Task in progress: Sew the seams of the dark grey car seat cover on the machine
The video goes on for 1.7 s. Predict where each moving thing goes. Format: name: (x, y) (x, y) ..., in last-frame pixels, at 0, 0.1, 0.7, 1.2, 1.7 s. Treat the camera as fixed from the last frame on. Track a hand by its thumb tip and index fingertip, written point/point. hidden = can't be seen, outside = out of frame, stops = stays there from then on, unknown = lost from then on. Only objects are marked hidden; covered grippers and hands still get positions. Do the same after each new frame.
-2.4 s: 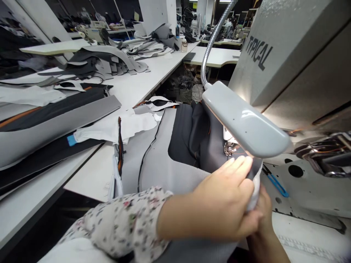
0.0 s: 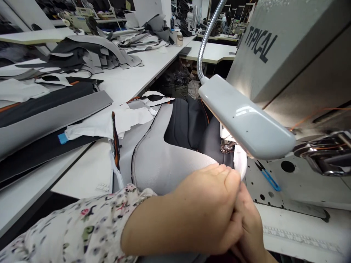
dark grey car seat cover: (180, 152) (180, 151) (181, 149) (178, 153) (179, 159)
blue thread snips: (269, 177) (269, 177) (269, 177) (270, 186) (337, 219)
left hand: (240, 216)/(234, 195) (243, 214)/(236, 199) (243, 195)/(239, 184) (233, 183)/(241, 169) (232, 180)/(242, 167)
right hand: (229, 185)/(223, 172) (230, 184)/(223, 172) (230, 172)/(226, 165) (270, 200)/(265, 191) (322, 222)/(319, 212)

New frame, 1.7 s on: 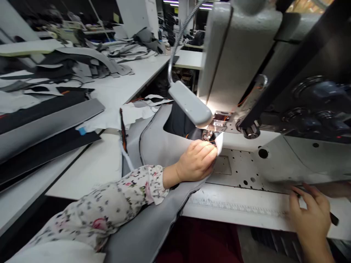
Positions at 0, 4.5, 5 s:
dark grey car seat cover: (167, 150) (159, 150) (163, 157)
right hand: (289, 193)/(287, 185) (120, 192)/(121, 175) (114, 183)/(129, 185)

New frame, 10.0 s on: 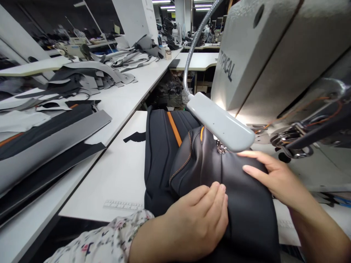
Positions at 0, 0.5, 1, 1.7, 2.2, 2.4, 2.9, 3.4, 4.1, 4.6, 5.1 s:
dark grey car seat cover: (206, 175) (205, 169) (204, 162) (196, 185) (194, 186) (195, 167) (192, 181) (190, 200) (195, 195) (197, 190) (197, 185)
left hand: (220, 220)/(227, 201) (216, 210)/(224, 193) (213, 188)/(223, 177) (219, 168)/(227, 169) (210, 163)/(224, 167) (200, 199)/(218, 211) (179, 235)/(216, 244) (214, 180)/(214, 179) (211, 174)/(218, 172) (213, 167)/(222, 166) (209, 159)/(225, 163)
right hand: (247, 161)/(241, 151) (245, 156)/(239, 151) (243, 147)/(241, 146) (242, 137)/(239, 134) (243, 146)/(245, 142) (242, 204)/(233, 209) (219, 213)/(204, 194) (241, 243)/(222, 219) (249, 189)/(228, 176) (251, 171)/(230, 160) (247, 155)/(230, 149)

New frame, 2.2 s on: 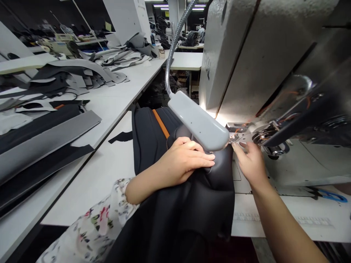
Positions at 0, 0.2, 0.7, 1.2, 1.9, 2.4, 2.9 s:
dark grey car seat cover: (184, 186) (185, 167) (180, 181) (178, 201) (184, 196) (186, 190) (187, 185)
left hand: (199, 163)/(213, 167) (186, 200)/(205, 211) (162, 238)/(199, 245) (202, 180)/(204, 178) (200, 174)/(207, 171) (202, 166)/(211, 165) (198, 158)/(214, 162)
right hand: (233, 145)/(235, 140) (230, 202)/(222, 208) (206, 212)/(194, 194) (227, 241)/(208, 218) (237, 187)/(217, 175) (240, 169)/(220, 159) (236, 153)/(220, 148)

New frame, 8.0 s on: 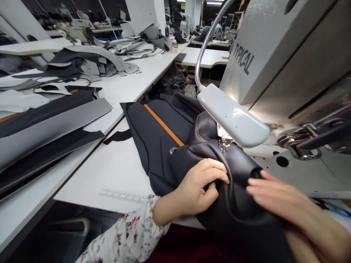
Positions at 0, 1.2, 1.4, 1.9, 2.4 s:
dark grey car seat cover: (197, 155) (202, 157) (202, 156) (204, 151) (197, 147)
left hand: (215, 183)/(230, 186) (208, 189)/(217, 183) (206, 187)/(217, 183) unknown
right hand: (275, 222)/(254, 205) (255, 196)/(237, 200) (258, 195)/(241, 200) (254, 185)/(242, 185) (250, 178)/(242, 177)

